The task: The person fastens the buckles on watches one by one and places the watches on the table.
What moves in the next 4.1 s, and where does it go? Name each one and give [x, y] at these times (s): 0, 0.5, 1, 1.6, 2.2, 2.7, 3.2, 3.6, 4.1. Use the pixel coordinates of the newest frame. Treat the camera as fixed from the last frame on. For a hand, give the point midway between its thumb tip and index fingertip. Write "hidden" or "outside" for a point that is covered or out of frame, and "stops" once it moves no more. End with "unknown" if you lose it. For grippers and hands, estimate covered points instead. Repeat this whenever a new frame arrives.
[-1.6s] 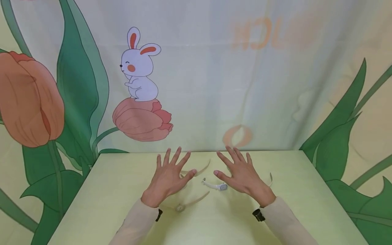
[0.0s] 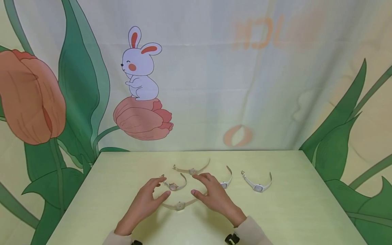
beige strap watch: [181, 206] [181, 206] [179, 206] [179, 206] [179, 202] [182, 198] [187, 192] [196, 187] [207, 182]
left hand: [168, 178] [166, 186] [166, 191] [166, 196] [165, 195] [163, 179] [170, 176] [178, 168] [189, 164]
right hand: [189, 176] [188, 183] [187, 189] [187, 194] [188, 188] [197, 170] [196, 171] [203, 165] [211, 160]

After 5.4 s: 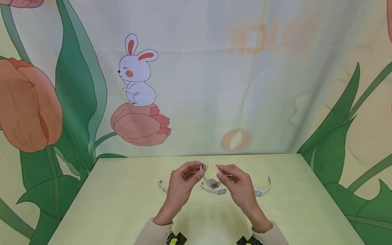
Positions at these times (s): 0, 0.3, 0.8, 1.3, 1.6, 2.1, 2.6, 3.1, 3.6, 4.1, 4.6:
left hand: [199, 163] [200, 164] [201, 165] [198, 165] [198, 165] [202, 168] stops
right hand: [211, 165] [209, 167] [206, 168] [204, 172] [205, 173] [204, 172] [204, 171] [203, 170] [206, 166] stops

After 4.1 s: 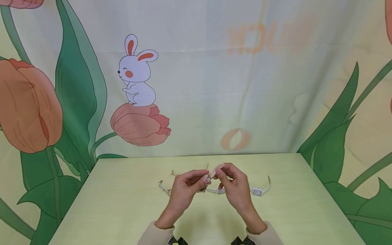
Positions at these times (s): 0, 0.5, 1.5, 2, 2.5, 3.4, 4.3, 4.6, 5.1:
right hand: [209, 165] [208, 166] [206, 169] [205, 171] [205, 171] [206, 172] [208, 169] [207, 171] [204, 172]

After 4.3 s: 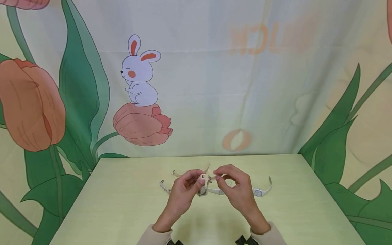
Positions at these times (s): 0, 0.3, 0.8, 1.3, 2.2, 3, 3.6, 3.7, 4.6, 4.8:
beige strap watch: [205, 184] [205, 185] [204, 185] [204, 185] [205, 185] [207, 186] [198, 186] [197, 186] [175, 197] [172, 201]
left hand: [200, 171] [200, 171] [201, 171] [201, 170] [202, 170] [199, 174] [190, 173] [188, 173] [168, 185] [166, 189]
right hand: [209, 169] [208, 171] [205, 172] [205, 172] [204, 173] [205, 173] [198, 173] [197, 173] [178, 183] [175, 186]

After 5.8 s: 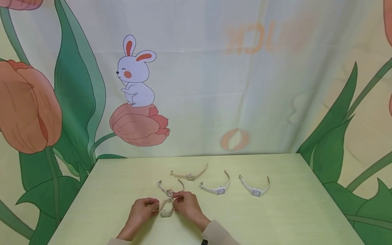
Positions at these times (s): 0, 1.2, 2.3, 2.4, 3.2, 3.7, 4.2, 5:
left hand: [159, 194] [173, 181] [163, 177] [162, 177] [163, 183] [162, 184] [162, 181] [166, 173]
right hand: [172, 191] [193, 183] [183, 181] [181, 181] [179, 184] [179, 185] [179, 183] [185, 174]

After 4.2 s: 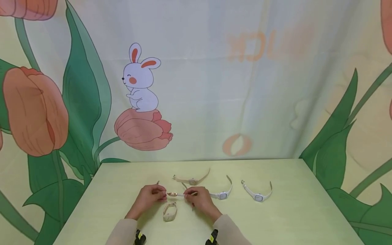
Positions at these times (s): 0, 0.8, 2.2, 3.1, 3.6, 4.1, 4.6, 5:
rose-gold watch with white strap: [173, 194] [178, 188] [199, 192] [206, 191] [211, 193] [210, 196] [209, 199] [208, 198]
left hand: [165, 185] [168, 177] [188, 171] [195, 171] [200, 173] [204, 176] stops
right hand: [181, 187] [187, 178] [208, 169] [212, 173] [214, 176] [210, 179] [209, 182] [208, 182]

